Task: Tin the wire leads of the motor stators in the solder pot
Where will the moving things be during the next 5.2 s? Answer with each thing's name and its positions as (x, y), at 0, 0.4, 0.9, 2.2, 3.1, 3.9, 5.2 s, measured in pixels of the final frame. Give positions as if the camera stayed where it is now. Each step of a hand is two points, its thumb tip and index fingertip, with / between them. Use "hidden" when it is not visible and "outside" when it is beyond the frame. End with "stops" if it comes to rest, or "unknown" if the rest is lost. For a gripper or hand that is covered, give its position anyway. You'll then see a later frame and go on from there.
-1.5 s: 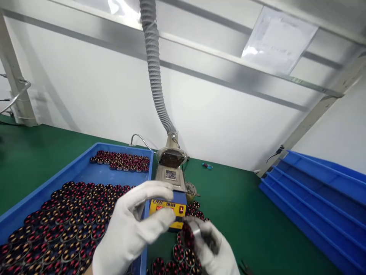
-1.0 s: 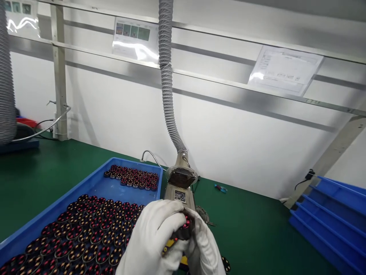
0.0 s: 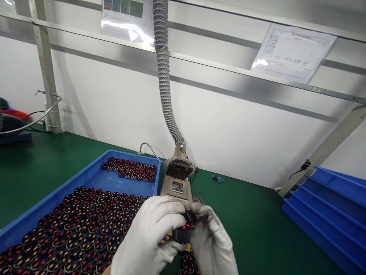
motor stator with red and copper windings: (184, 228) (179, 228) (177, 224) (174, 233) (179, 230) (181, 231) (175, 236)
left hand: (189, 238)/(186, 225) (181, 227)/(184, 220) (172, 226)/(185, 213) (174, 219)/(183, 224) (167, 218)/(173, 210) (168, 229)/(180, 233) (178, 218)/(177, 207)
right hand: (207, 216)/(201, 213) (190, 218)/(193, 220) (182, 221)/(178, 206) (183, 229)/(178, 214) (190, 227)/(178, 220) (188, 230)/(184, 215) (171, 241)/(182, 239)

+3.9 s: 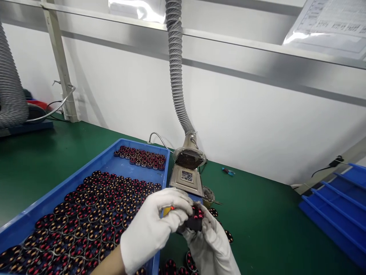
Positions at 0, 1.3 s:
motor stator with red and copper windings: (194, 218) (188, 223)
left hand: (181, 216)/(194, 220) (192, 205)/(190, 195)
right hand: (202, 218)/(196, 203) (183, 226)/(195, 226)

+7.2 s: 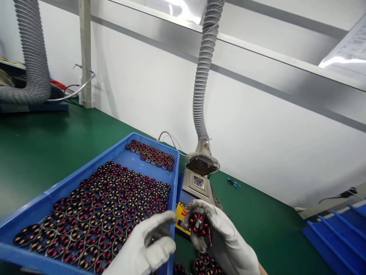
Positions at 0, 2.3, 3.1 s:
motor stator with red and copper windings: (198, 224) (158, 186) hidden
right hand: (207, 209)/(190, 206) (154, 188)/(158, 185) (152, 184)/(156, 182)

